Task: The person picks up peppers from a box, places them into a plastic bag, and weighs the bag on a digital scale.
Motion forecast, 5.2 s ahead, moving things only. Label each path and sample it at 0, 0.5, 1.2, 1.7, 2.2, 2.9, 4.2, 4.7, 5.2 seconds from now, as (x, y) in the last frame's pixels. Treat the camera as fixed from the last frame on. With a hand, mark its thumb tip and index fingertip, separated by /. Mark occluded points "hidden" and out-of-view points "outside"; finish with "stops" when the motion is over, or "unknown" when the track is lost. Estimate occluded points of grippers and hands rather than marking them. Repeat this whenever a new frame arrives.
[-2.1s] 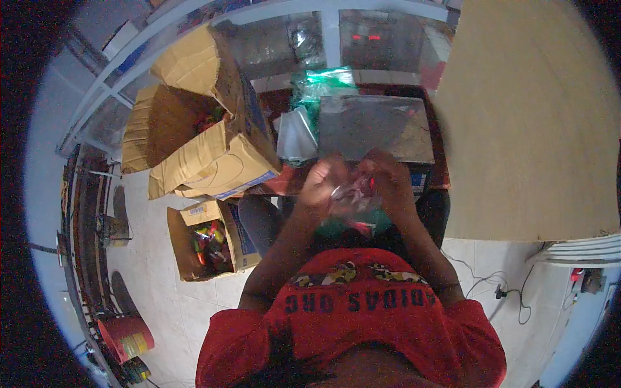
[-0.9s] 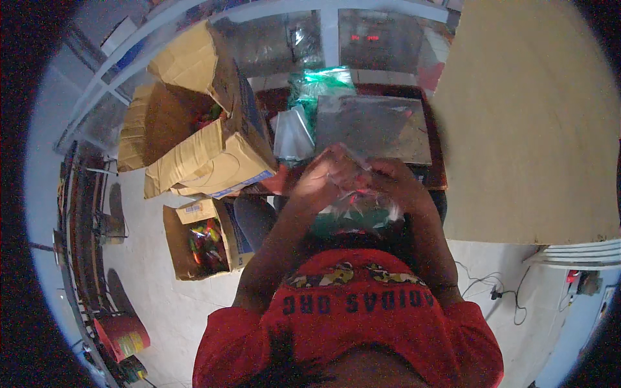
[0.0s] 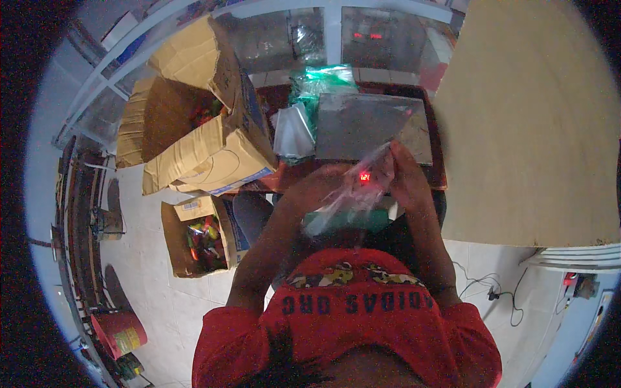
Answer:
clear plastic bag: (355, 192) (353, 179) (351, 169) (337, 170) (357, 174) (342, 157) (367, 171) (370, 171) (366, 167)
left hand: (340, 174)/(349, 169) (330, 176)/(347, 161) (314, 145)/(316, 163) (295, 145)/(299, 165) (229, 112)/(241, 111) (222, 108)/(221, 106) (217, 118)/(219, 111) (206, 138)/(204, 127) (213, 128)/(212, 121)
right hand: (382, 156)/(374, 148) (378, 161)/(373, 161) (390, 149)/(383, 167) (379, 152)/(377, 172) (397, 149)/(385, 153) (380, 144)/(373, 148) (393, 171)/(386, 172) (387, 175)/(384, 176) (388, 168)/(383, 173)

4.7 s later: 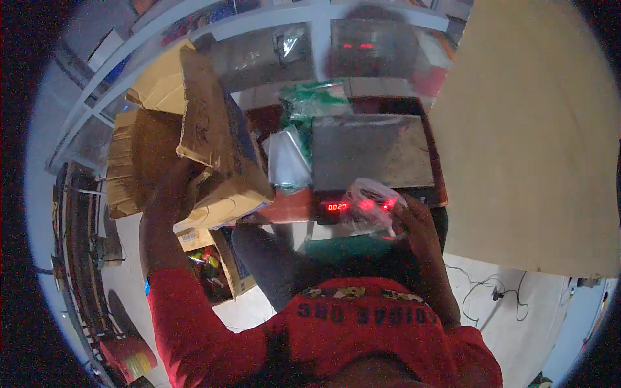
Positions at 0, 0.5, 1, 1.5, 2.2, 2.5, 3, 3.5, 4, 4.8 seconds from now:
clear plastic bag: (375, 206) (371, 203) (370, 206) (359, 211) (435, 187) (443, 188) (443, 188) (443, 191) (437, 191) (435, 191)
handful of red, orange and green peppers: hidden hidden hidden (151, 112) (347, 79) (381, 139) (387, 138) (387, 142) (377, 146) (375, 147)
left hand: (198, 181)/(195, 168) (205, 168)/(203, 158) (211, 152)/(209, 144) (142, 101)/(153, 98) (365, 76)/(364, 67) (390, 155)/(384, 141) (397, 140)/(390, 127) (391, 157)/(392, 135) (382, 157)/(368, 126) (376, 161)/(360, 131)
right hand: (392, 210)/(389, 209) (394, 204)/(388, 207) (391, 207)/(385, 206) (395, 210)/(389, 206) (468, 189)/(460, 183) (474, 192)/(469, 193) (471, 192)/(464, 195) (469, 192)/(462, 198) (464, 193)/(456, 197) (463, 194)/(455, 200)

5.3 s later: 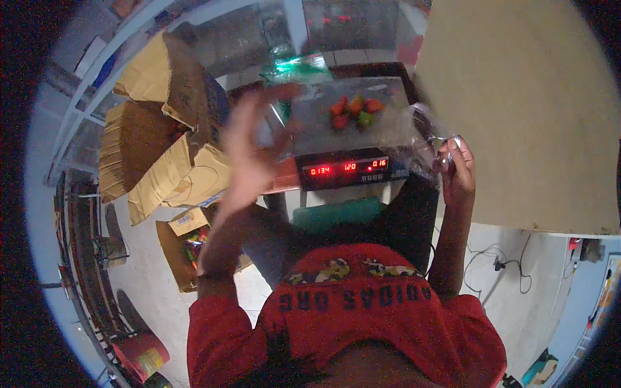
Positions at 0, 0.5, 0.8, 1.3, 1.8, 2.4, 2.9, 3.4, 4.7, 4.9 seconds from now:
clear plastic bag: (417, 141) (414, 139) (408, 139) (399, 142) (399, 142) (400, 144) (403, 142) (414, 142) stops
green peppers: hidden hidden hidden hidden hidden hidden (160, 123) (103, 135) (353, 131) (349, 129)
left hand: (295, 122)/(281, 85) (154, 126)/(158, 124) (160, 130)/(164, 130) (162, 134)/(166, 136) (160, 143)/(165, 147) (159, 145)/(164, 152) (148, 126)/(160, 137) (71, 140)/(109, 107) (352, 145)/(345, 118) (348, 147)/(340, 116)
right hand: (454, 140)/(448, 147) (446, 140)/(439, 148) (437, 137)/(429, 144) (424, 143)/(419, 146) (427, 143)/(422, 148) (425, 144)/(419, 150) (430, 144)/(423, 146) (445, 142)/(435, 141) (446, 141)/(441, 149) (447, 141)/(442, 149)

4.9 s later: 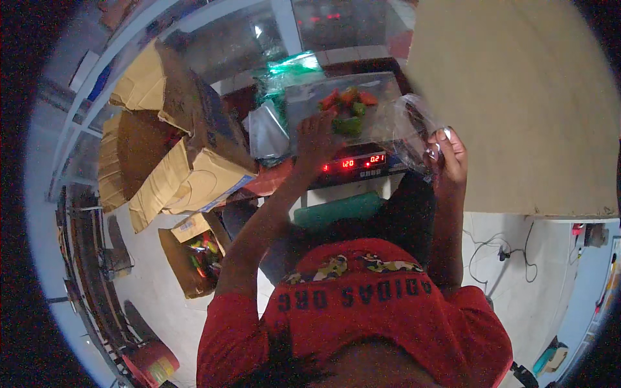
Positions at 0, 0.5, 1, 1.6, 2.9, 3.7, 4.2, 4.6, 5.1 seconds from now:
clear plastic bag: (411, 132) (386, 128) (315, 163) (316, 150) (333, 139) (326, 139) (327, 135) (322, 136) (320, 132)
left hand: (345, 143)/(335, 114) (318, 136)/(310, 120) (298, 160)/(294, 148) (296, 147)/(293, 137) (315, 133)/(308, 124) (315, 127)/(309, 118) (320, 122)/(315, 114) (317, 120)/(314, 114) (310, 115)/(307, 110)
right hand: (442, 132)/(438, 140) (394, 150)/(393, 147) (336, 159)/(331, 140) (349, 123)/(347, 111) (350, 93)/(349, 84) (328, 132)/(327, 118) (324, 121)/(328, 106) (321, 129)/(325, 111) (324, 130)/(321, 110)

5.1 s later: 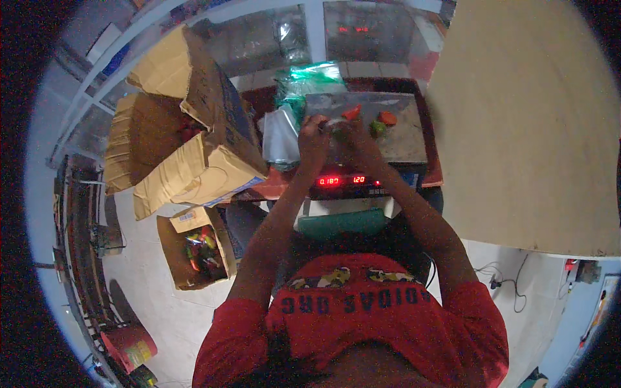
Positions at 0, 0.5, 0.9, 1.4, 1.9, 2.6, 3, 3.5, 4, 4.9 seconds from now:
clear plastic bag: (339, 144) (346, 142) (352, 142) (363, 144) (342, 145) (332, 145) (332, 142) (328, 146) (331, 143) (333, 143)
handful of red, orange and green peppers: (366, 119) (366, 119) (351, 115) (362, 107) (357, 135) (335, 142) (332, 140) (329, 144) stops
green peppers: hidden hidden (351, 137) (363, 139) hidden hidden hidden hidden hidden hidden
left hand: (331, 125)/(329, 120) (330, 134)/(329, 125) (332, 139)/(327, 130) (336, 143)/(329, 132) (334, 129)/(329, 126) (322, 131)/(316, 125) (317, 135)/(312, 127) (318, 134)/(312, 127) (320, 126)/(317, 124) (322, 126)/(321, 121)
right hand: (342, 143)/(343, 122) (358, 138)/(357, 125) (352, 113)/(345, 101) (356, 121)/(350, 116) (358, 149)/(351, 132) (331, 144)/(333, 125) (338, 150)/(331, 136) (336, 149)/(332, 136) (336, 135)/(334, 126) (389, 114)/(389, 103)

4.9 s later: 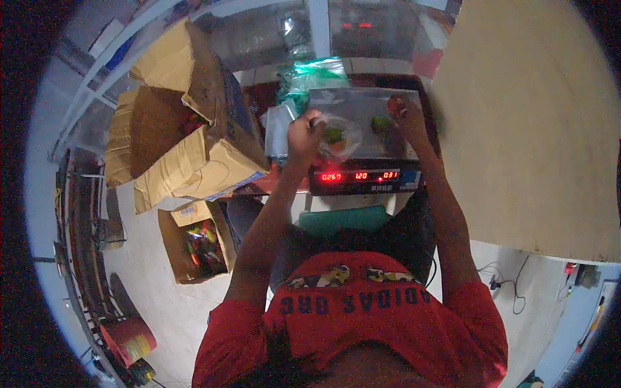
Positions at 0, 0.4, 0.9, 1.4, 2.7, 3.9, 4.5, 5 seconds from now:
clear plastic bag: (338, 138) (335, 137) (342, 134) (333, 137) (381, 132) (353, 134) (371, 142) (366, 142)
handful of red, orange and green peppers: (335, 141) (336, 137) (339, 139) (334, 137) (371, 156) (359, 164) (361, 176) (353, 179)
left hand: (327, 120)/(325, 115) (326, 114)/(324, 111) (325, 112)/(324, 107) (323, 109)/(324, 107) (374, 102)/(368, 93) (363, 157)/(368, 134) (363, 153)/(366, 158) (353, 155)/(357, 162)
right hand: (394, 110)/(395, 99) (345, 137)/(339, 121) (384, 132)/(381, 119) (341, 130)/(336, 111) (403, 82)/(411, 76) (363, 126)/(360, 106) (401, 110)/(404, 100) (389, 117)/(392, 114)

